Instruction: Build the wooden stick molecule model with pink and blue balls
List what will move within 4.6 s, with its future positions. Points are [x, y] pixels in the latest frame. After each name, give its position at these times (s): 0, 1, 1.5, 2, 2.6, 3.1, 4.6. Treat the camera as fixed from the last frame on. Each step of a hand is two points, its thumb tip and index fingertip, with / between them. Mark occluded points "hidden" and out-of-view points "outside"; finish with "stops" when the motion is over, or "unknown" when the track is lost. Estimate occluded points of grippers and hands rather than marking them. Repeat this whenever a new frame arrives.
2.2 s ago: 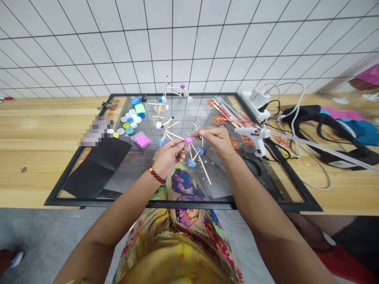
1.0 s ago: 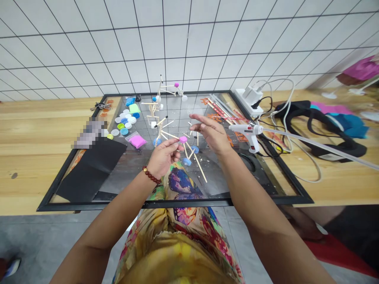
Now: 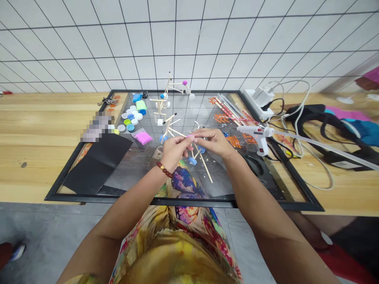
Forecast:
left hand: [195, 135]/[192, 144] [189, 132]/[189, 142] [187, 130]/[188, 138] [186, 142]/[188, 138] [167, 139]/[167, 126] [169, 133]/[170, 127] [167, 134]/[170, 129]
right hand: [193, 141]/[188, 139] [192, 140]/[186, 137] [194, 139]/[190, 137] [190, 144]/[189, 134] [188, 139]/[188, 133] [188, 136]/[187, 133] [187, 134]/[186, 131]

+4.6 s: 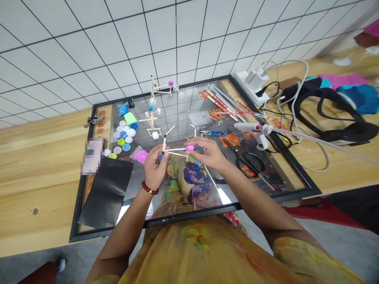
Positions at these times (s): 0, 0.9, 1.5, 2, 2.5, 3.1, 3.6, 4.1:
stick model with pink ball and blue caps: [179, 152] [179, 154] [179, 153] [179, 151] [177, 150] [177, 152] [178, 152] [185, 160]
left hand: [167, 154]/[168, 147] [169, 154]/[169, 148] [169, 155]/[169, 147] [168, 156]/[166, 145] [169, 156]/[162, 146] [174, 163]/[166, 152] [175, 163]/[167, 153] [174, 167]/[172, 156]
right hand: [187, 151]/[185, 148] [196, 154]/[187, 150] [194, 153]/[190, 142] [194, 154]/[191, 138] [204, 136]/[198, 131] [187, 148]/[185, 135] [187, 151]/[185, 136] [196, 159]/[191, 152]

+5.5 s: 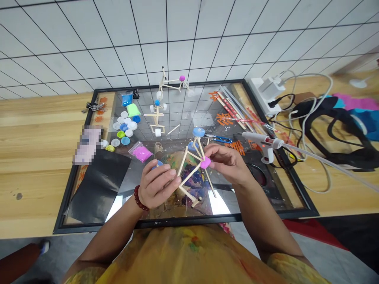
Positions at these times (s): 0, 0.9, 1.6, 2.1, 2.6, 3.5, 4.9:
stick model with pink ball and blue caps: [189, 167] [189, 167] [183, 156] [182, 157] [182, 157] [182, 159] [174, 151]
left hand: [173, 177]/[180, 183] [174, 177]/[182, 182] [177, 169]/[169, 156] unknown
right hand: [207, 164]/[205, 159] [205, 163]/[202, 160] [197, 156]/[194, 148] [196, 156]/[193, 152] [196, 157]/[193, 149] [195, 156]/[190, 150] [194, 157]/[195, 138]

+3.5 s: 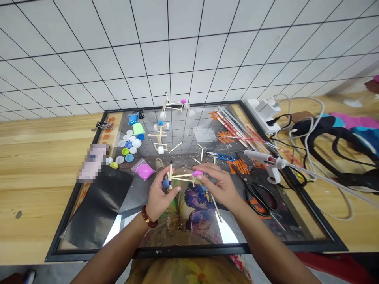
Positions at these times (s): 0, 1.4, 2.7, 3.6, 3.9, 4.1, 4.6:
stick model with pink ball and blue caps: [185, 178] [177, 170] [188, 116] [184, 117] stops
left hand: [179, 187]/[171, 167] [173, 180]/[164, 165] [175, 184]/[170, 168] stops
right hand: [198, 176]/[192, 169] [197, 176]/[197, 157] [194, 113]/[193, 111] [192, 122]/[191, 115] [191, 119]/[190, 109] [193, 121]/[194, 111] [191, 120]/[193, 115]

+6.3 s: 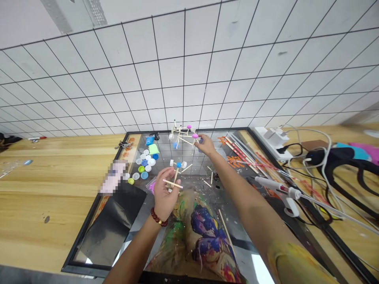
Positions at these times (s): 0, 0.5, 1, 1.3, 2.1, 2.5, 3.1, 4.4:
stick model with pink ball and blue caps: [187, 140] [186, 141] [186, 141] [189, 140] [186, 142] [184, 140] [184, 141] [192, 147]
stick model with blue ball and white caps: [175, 178] [179, 186] [176, 192] [178, 195] stops
left hand: [178, 180]/[175, 170] [181, 189]/[178, 177] [178, 196]/[174, 183] [180, 199]/[177, 186] [181, 202]/[174, 184] [182, 202]/[175, 183] [188, 207]/[175, 184] [189, 209]/[173, 183]
right hand: [195, 143]/[197, 136] [193, 143]/[200, 137] [198, 150]/[204, 143] [202, 147]/[204, 141] [199, 151]/[198, 148] [197, 149]/[196, 144] [205, 154]/[205, 145] [198, 144]/[198, 141]

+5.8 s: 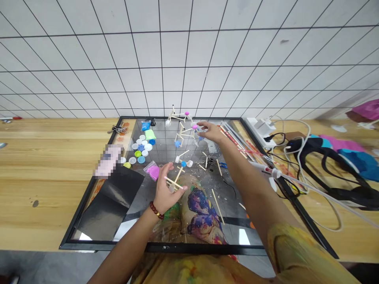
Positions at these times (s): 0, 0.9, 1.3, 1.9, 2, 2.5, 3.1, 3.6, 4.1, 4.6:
stick model with pink ball and blue caps: [188, 133] [189, 137] [189, 136] [181, 127] [181, 126] [181, 127] [184, 130] [184, 130] [190, 132] [186, 128]
left hand: [185, 185]/[172, 163] [185, 185]/[172, 164] [185, 186]/[173, 164] [184, 184]/[171, 162] [184, 184]/[171, 162] [186, 187]/[173, 164] [185, 186]/[173, 164] [164, 173]/[143, 147] [195, 137]/[203, 134] [199, 143]/[202, 147]
right hand: [199, 134]/[196, 124] [197, 137]/[194, 129] [194, 137]/[194, 134] [185, 127]/[185, 125] [186, 127]/[185, 123] [197, 138]/[199, 136] [200, 129]/[205, 130] [204, 136]/[208, 137] [199, 146]/[200, 144] [211, 151]/[208, 153]

